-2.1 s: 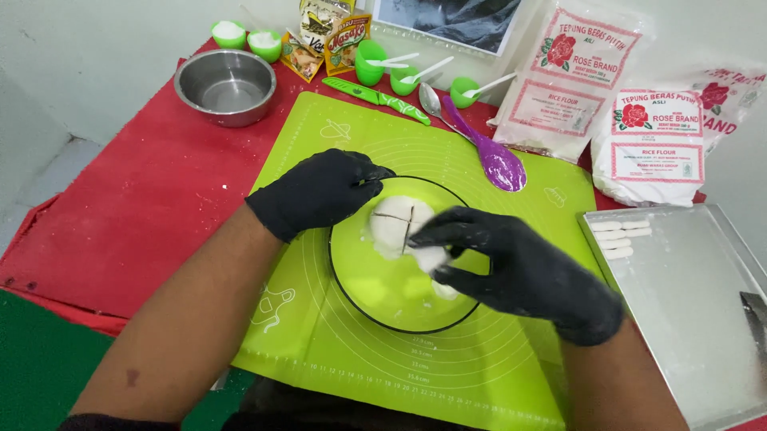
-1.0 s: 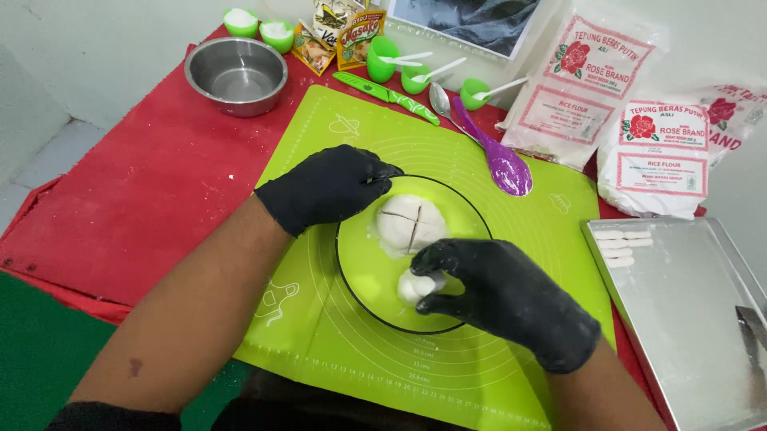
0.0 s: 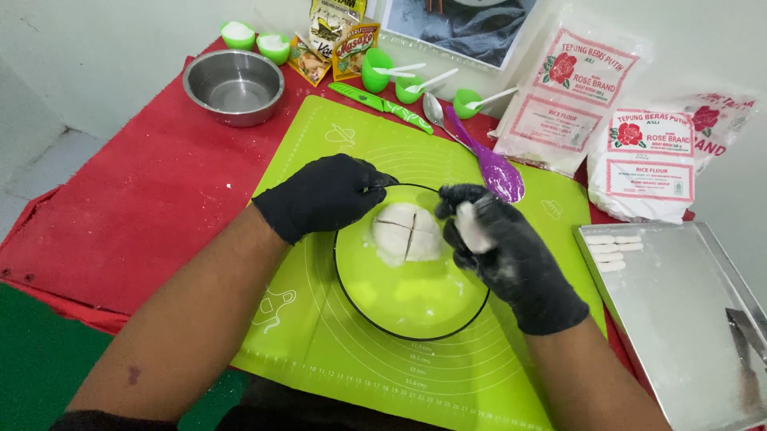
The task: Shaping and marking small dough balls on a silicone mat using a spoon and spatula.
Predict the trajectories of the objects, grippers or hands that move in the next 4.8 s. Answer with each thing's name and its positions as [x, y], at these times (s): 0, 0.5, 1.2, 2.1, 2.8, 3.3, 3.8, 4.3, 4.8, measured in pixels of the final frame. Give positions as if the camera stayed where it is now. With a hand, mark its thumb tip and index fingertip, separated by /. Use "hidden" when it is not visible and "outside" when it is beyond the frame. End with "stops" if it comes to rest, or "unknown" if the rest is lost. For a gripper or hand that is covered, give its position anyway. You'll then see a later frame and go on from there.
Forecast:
small white dough ball: [473, 227] [472, 247] hidden [434, 308] [405, 310] [399, 307] [461, 268] [420, 304] [396, 306]
left hand: [383, 191]/[392, 183] [384, 191]/[393, 182] [383, 191]/[392, 181] [381, 188]/[366, 206] [383, 190]/[388, 197] [385, 191]/[395, 197] [382, 191]/[395, 189] stops
right hand: [463, 215]/[450, 196] [463, 202]/[461, 234] [456, 231]/[455, 260] [414, 328]/[425, 306] [404, 332]/[391, 303] [398, 327]/[389, 308] [456, 293]/[458, 259] [410, 320]/[405, 287] [392, 329]/[377, 302]

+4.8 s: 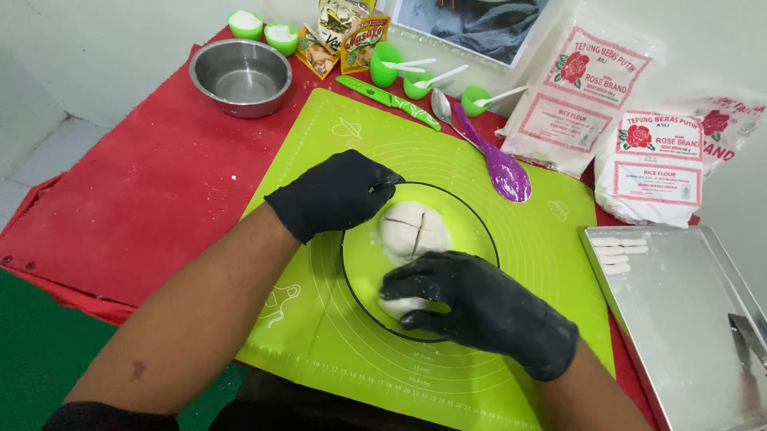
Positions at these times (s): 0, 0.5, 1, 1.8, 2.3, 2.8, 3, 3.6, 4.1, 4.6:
small white dough ball: [404, 304] [399, 286] [447, 303] [446, 299] [497, 234] [525, 250] [519, 244] [553, 227] [538, 187] [568, 230]
left hand: [390, 187]/[401, 183] [389, 188]/[403, 186] [392, 189]/[405, 188] [393, 192]/[406, 186] [397, 190]/[403, 178] [398, 189]/[405, 179] [395, 188]/[402, 182] [403, 167]/[406, 154] [363, 66]/[373, 51] [492, 143]/[506, 136]
right hand: [399, 328]/[384, 299] [397, 301]/[384, 273] [447, 319]/[431, 292] [449, 314]/[433, 282] [505, 190]/[471, 197] [534, 176]/[527, 243] [523, 169]/[522, 225] [582, 166]/[551, 208] [572, 162]/[548, 151] [623, 162]/[577, 215]

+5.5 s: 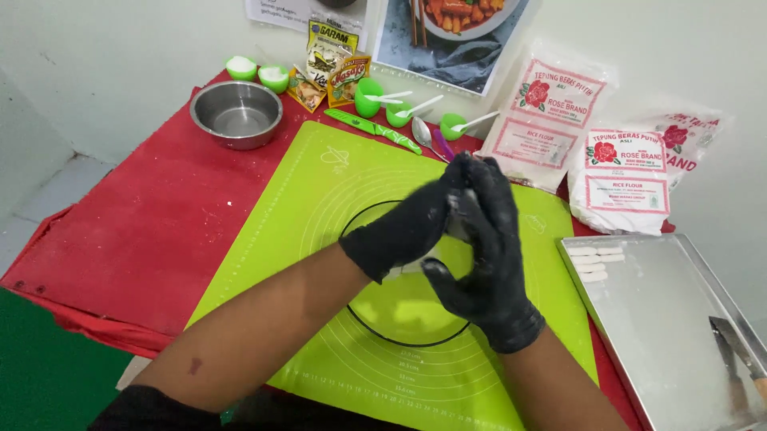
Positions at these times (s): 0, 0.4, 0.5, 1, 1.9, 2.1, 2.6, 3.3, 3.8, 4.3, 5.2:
small white dough ball: [458, 213] [517, 240] [532, 238] hidden hidden hidden hidden [450, 204] [441, 191] [512, 208] [431, 188]
left hand: [469, 146]/[483, 208] [476, 159]/[507, 187] [469, 156]/[503, 189] [472, 161]/[506, 179] [475, 163]/[506, 178] [475, 163]/[506, 176] [475, 167]/[504, 177] [467, 155]/[490, 167] [454, 137]/[482, 152] [450, 132]/[483, 163] [454, 155]/[457, 175]
right hand: [418, 255]/[454, 180] [534, 209]/[507, 222] [558, 205]/[519, 225] [476, 224]/[469, 247] [469, 232]/[462, 248] [467, 231]/[460, 248] [459, 236]/[454, 248] [445, 249]/[468, 174] [432, 244]/[478, 170] [489, 197]/[507, 179] [438, 253]/[470, 170]

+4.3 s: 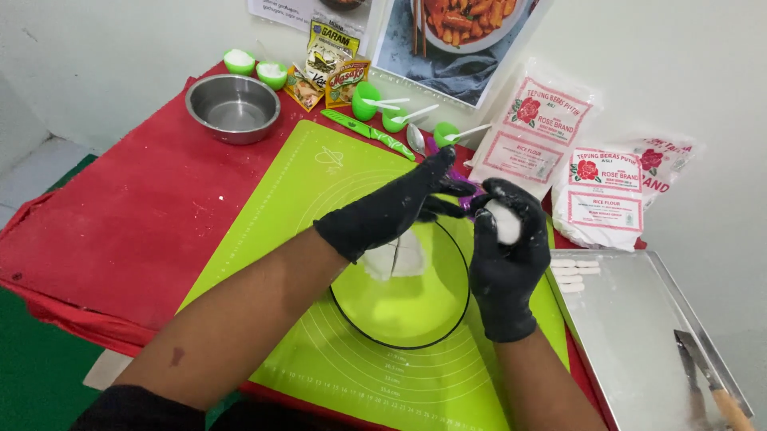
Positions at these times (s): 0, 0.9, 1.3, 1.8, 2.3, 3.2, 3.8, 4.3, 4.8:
small white dough ball: [503, 223] [426, 198] [439, 203] [508, 256] [461, 220] [452, 221] [490, 263] [437, 206] [426, 192]
left hand: [449, 146]/[477, 177] [450, 168]/[452, 188] [449, 147]/[467, 197] [460, 173]/[482, 192] [462, 167]/[486, 195] [460, 164]/[469, 194] [461, 166]/[488, 207] [458, 190]/[462, 173] [456, 160]/[452, 179]
right hand: [482, 211]/[500, 194] [432, 263]/[467, 184] [417, 250]/[469, 191] [494, 230]/[477, 244] [434, 248]/[475, 188] [413, 240]/[463, 182] [520, 229]/[481, 256] [420, 255]/[462, 187] [431, 257]/[466, 185]

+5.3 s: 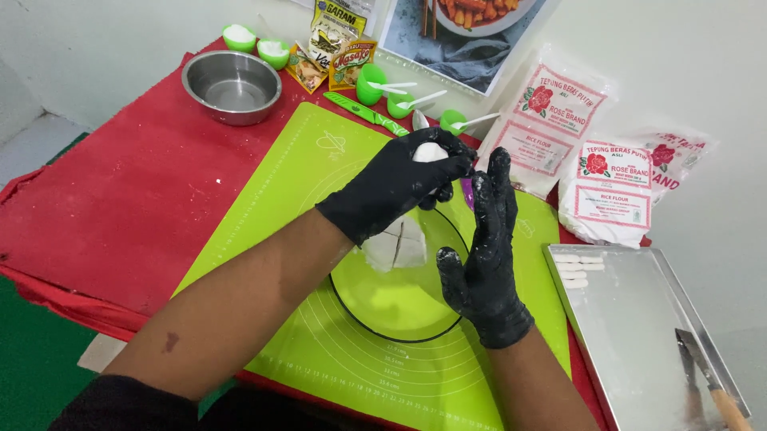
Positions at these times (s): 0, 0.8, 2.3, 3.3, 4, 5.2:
small white dough ball: [430, 159] [434, 165] [462, 214] [452, 203] [481, 203] [462, 214]
left hand: [474, 160]/[463, 154] [438, 110]/[458, 143] [478, 157]/[492, 194] [462, 173]/[469, 148] [503, 206]/[507, 168] [464, 155]/[490, 178]
right hand: [440, 249]/[479, 173] [429, 240]/[461, 176] [433, 241]/[474, 183] [438, 215]/[457, 178] [479, 210]/[506, 178] [430, 233]/[468, 180]

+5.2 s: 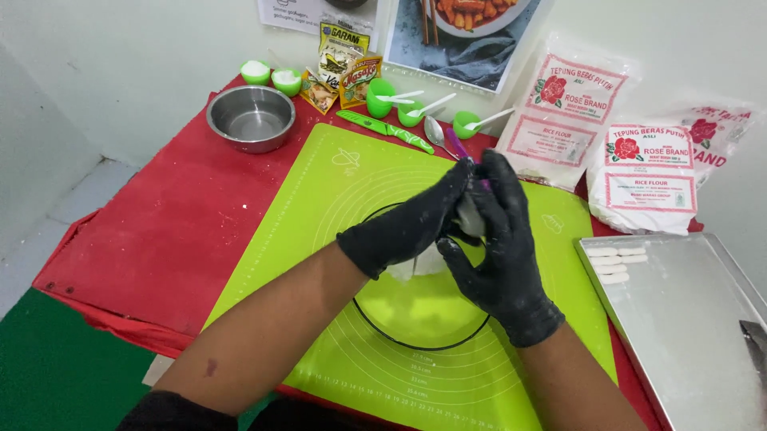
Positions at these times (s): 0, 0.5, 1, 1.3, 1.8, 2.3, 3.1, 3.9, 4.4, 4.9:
small white dough ball: [471, 214] [531, 241] [451, 193] [428, 185] [459, 189] [522, 243] [454, 209] [483, 228] [522, 246] [519, 211]
left hand: [467, 155]/[500, 175] [477, 169]/[503, 190] [481, 162]/[498, 173] [446, 121]/[456, 174] [452, 138]/[480, 171] [476, 167]/[506, 193] [475, 156]/[504, 181] [478, 154]/[518, 186] [469, 194]/[487, 167] [476, 166]/[512, 179]
right hand: [439, 237]/[469, 181] [551, 197]/[521, 218] [459, 236]/[478, 177] [458, 256]/[473, 173] [438, 239]/[480, 176] [548, 212]/[521, 228] [449, 252]/[482, 175] [439, 238]/[482, 172] [527, 218]/[535, 211] [479, 245]/[522, 196]

